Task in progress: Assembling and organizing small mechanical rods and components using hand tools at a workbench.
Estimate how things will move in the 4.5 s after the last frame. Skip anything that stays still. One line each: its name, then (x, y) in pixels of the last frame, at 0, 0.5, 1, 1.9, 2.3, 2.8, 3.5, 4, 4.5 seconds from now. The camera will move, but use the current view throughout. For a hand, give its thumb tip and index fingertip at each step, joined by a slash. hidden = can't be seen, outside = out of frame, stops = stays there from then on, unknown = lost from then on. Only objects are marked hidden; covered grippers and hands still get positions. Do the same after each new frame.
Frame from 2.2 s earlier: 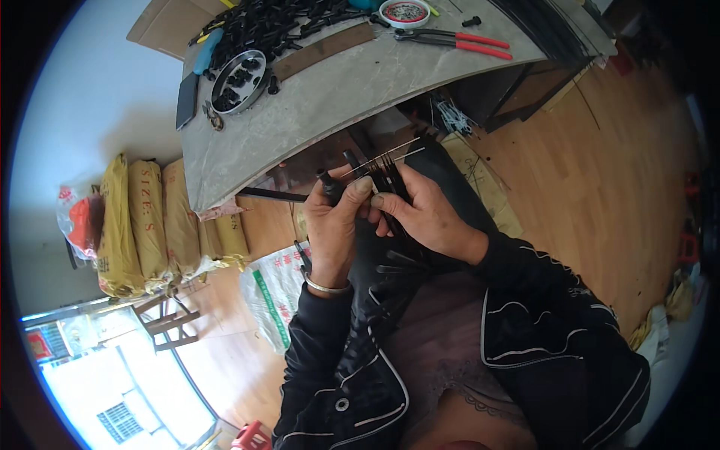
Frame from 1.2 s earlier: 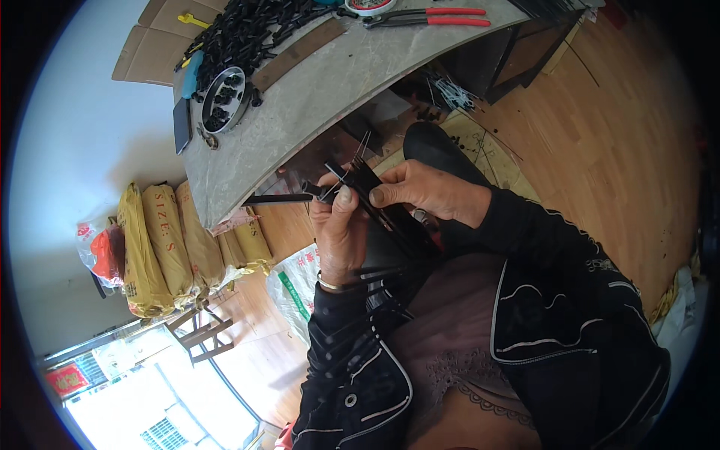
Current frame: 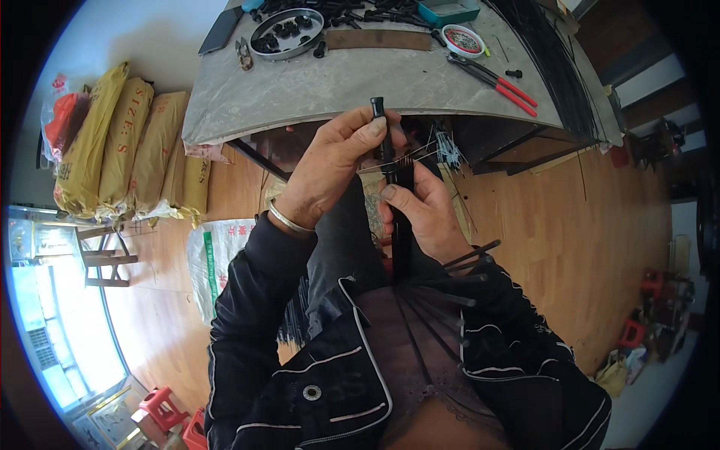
black umbrella rib assembly with hub and wire: (397, 178) (397, 172) (400, 169) (402, 179) (419, 164) (397, 154) (394, 162) stops
left hand: (381, 121)/(400, 122) (378, 127)/(394, 117) (384, 161)/(383, 138) (394, 186)/(402, 157) (397, 238)/(422, 174) (403, 147)/(393, 126) (402, 157)/(389, 134) (398, 155)/(387, 133) (397, 151)/(389, 130)
right hand: (385, 188)/(382, 183) (387, 181)/(385, 180) (391, 177)/(384, 172) (401, 192)/(380, 178) (413, 167)/(404, 157) (394, 162)/(407, 132) (399, 176)/(403, 174) (397, 173)/(396, 175) (391, 173)/(394, 178)

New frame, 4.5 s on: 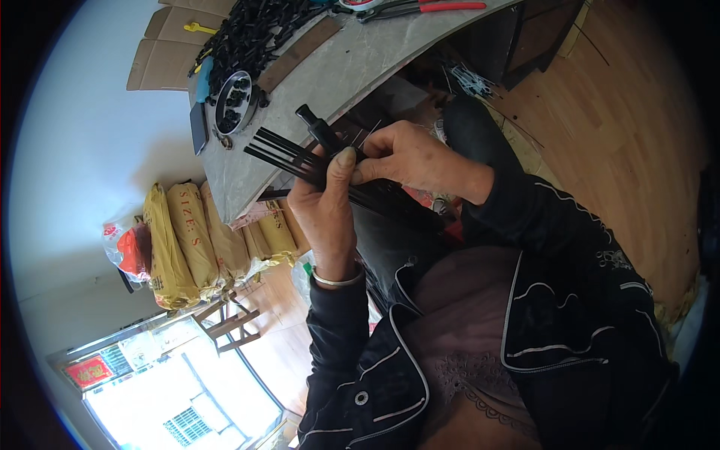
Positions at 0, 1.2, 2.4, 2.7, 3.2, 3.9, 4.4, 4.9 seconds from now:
black umbrella rib assembly with hub and wire: (347, 161) (344, 165) (340, 175) (347, 180) (348, 179) (342, 175) (342, 170) (329, 167)
left hand: (343, 155)/(332, 138) (340, 160)/(336, 144) (329, 178)/(337, 152) (316, 174)/(346, 150) (322, 173)/(363, 145) (315, 177)/(355, 149) (320, 171)/(358, 147) (315, 160)/(342, 143)
right hand: (350, 177)/(371, 170) (345, 182)/(378, 181) (350, 184)/(368, 184) (353, 186)/(353, 160) (361, 194)/(342, 161) (350, 190)/(364, 188) (346, 183)/(347, 177) (348, 164)/(359, 147)

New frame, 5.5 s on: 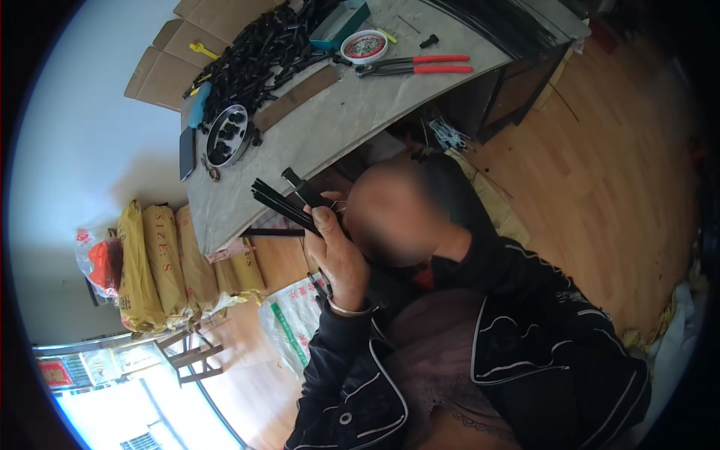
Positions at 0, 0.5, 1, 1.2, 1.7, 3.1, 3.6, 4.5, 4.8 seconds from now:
black umbrella rib assembly with hub and wire: (322, 210) (325, 203) (326, 209) (319, 211) (314, 206) (321, 220) (313, 219) (316, 221) (307, 218)
red-handled end-cutting pliers: (413, 65) (413, 65) (410, 63) (410, 62) (407, 191) (418, 249) (400, 233) (400, 249) (378, 263)
left hand: (316, 207)/(337, 195) (316, 203)/(341, 194) (318, 212)/(342, 202) (316, 206)/(334, 200) (308, 202)/(331, 196) (300, 228)/(343, 210) (292, 233)/(335, 212) (294, 232)/(344, 213) (285, 225)/(333, 212)
right hand: (355, 203)/(357, 207) (360, 197)/(361, 207) (425, 67)/(434, 61) (421, 71)/(429, 62) (434, 197)/(431, 180) (446, 283)/(436, 275) (428, 251)/(423, 244) (412, 261)/(421, 273) (388, 276)/(409, 297)

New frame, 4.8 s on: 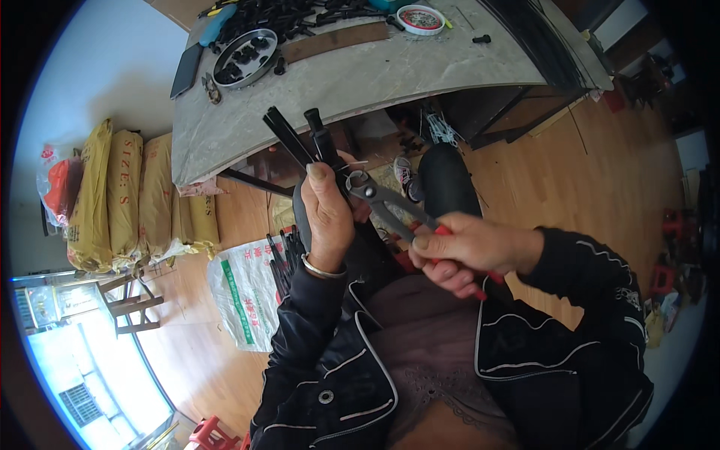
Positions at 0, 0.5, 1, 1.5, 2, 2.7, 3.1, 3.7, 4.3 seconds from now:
black umbrella rib assembly with hub and wire: (330, 163) (340, 164) (347, 160) (349, 157) (343, 153) (335, 156) (355, 176) (338, 155) (338, 152)
red-handled end-cutting pliers: (414, 225) (444, 193) (445, 185) (425, 121) (392, 149) (436, 165) (437, 179) (434, 163) (430, 171)
left hand: (308, 163)/(355, 165) (315, 159)/(366, 162) (337, 158)/(368, 159) (335, 148)/(372, 172) (335, 148)/(367, 163) (314, 145)/(357, 164) (322, 166)/(381, 193) (317, 150)/(359, 161) (344, 138)/(356, 161)
right hand: (413, 243)/(427, 270) (453, 224)/(471, 223) (459, 206)/(461, 189) (423, 162)/(422, 141) (375, 173)/(379, 167) (458, 170)/(465, 145) (448, 176)/(454, 154) (458, 170)/(462, 144) (450, 185)/(452, 153)

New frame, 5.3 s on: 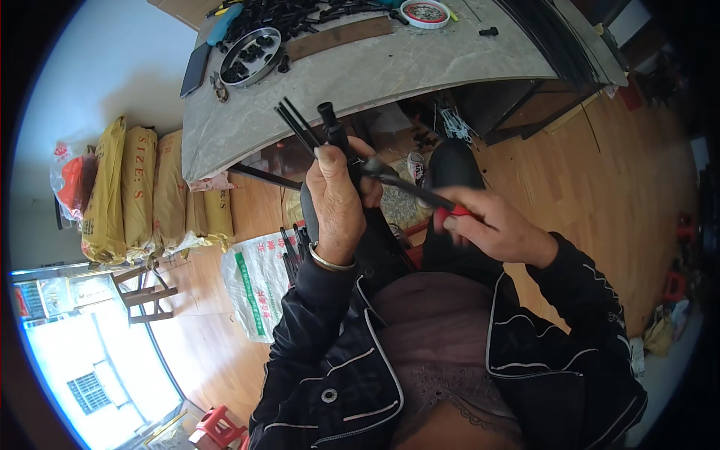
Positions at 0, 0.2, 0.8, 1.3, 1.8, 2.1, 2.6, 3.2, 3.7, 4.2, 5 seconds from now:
black umbrella rib assembly with hub and wire: (340, 153) (347, 156) (339, 163) (337, 164) (348, 182) (335, 174) (352, 184) (350, 156) (345, 154) (336, 148) (333, 134)
red-handled end-cutting pliers: (433, 200) (435, 226) (438, 197) (444, 196) (442, 247) (443, 205) (460, 242) (448, 214) (441, 211) (429, 218) (418, 12)
left hand: (321, 141)/(371, 155) (327, 148)/(374, 158) (325, 162)/(373, 163) (331, 167)/(369, 165) (339, 187)/(381, 181) (321, 180)/(371, 177) (337, 189)/(385, 188) (339, 151)/(379, 164) (325, 150)/(377, 167) (321, 141)/(369, 163) (320, 126)/(362, 139)
right hand: (449, 222)/(441, 204) (453, 264)/(441, 256) (458, 238)/(445, 222) (462, 236)/(448, 206) (488, 257)/(483, 290) (458, 237)/(454, 217) (494, 286)/(498, 281) (444, 237)/(439, 245) (434, 228)/(440, 247) (417, 229)/(446, 265) (419, 16)/(425, 12)

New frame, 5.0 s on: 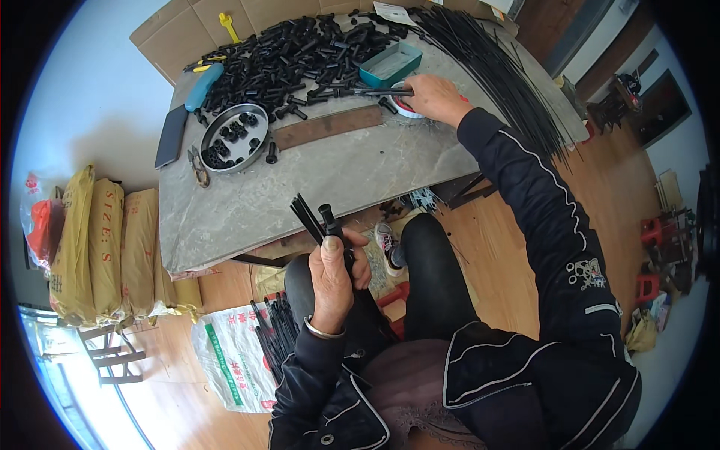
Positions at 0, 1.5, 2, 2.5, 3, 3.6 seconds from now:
black umbrella rib assembly with hub and wire: (335, 242) (361, 270) (358, 262) (349, 261) (353, 261) (356, 262)
red-handled end-cutting pliers: (405, 93) (409, 228) (398, 224) (398, 250) (404, 256) (408, 259)
left hand: (326, 237)/(360, 243) (362, 274)/(378, 250) (351, 269)/(372, 238) (343, 264)/(368, 235) (348, 267)/(372, 238) (350, 269)/(376, 239)
right hand: (407, 99)/(412, 92) (378, 244)/(374, 260) (380, 235)/(375, 235) (377, 268)/(371, 272) (381, 273)/(376, 277) (381, 272)/(378, 273)

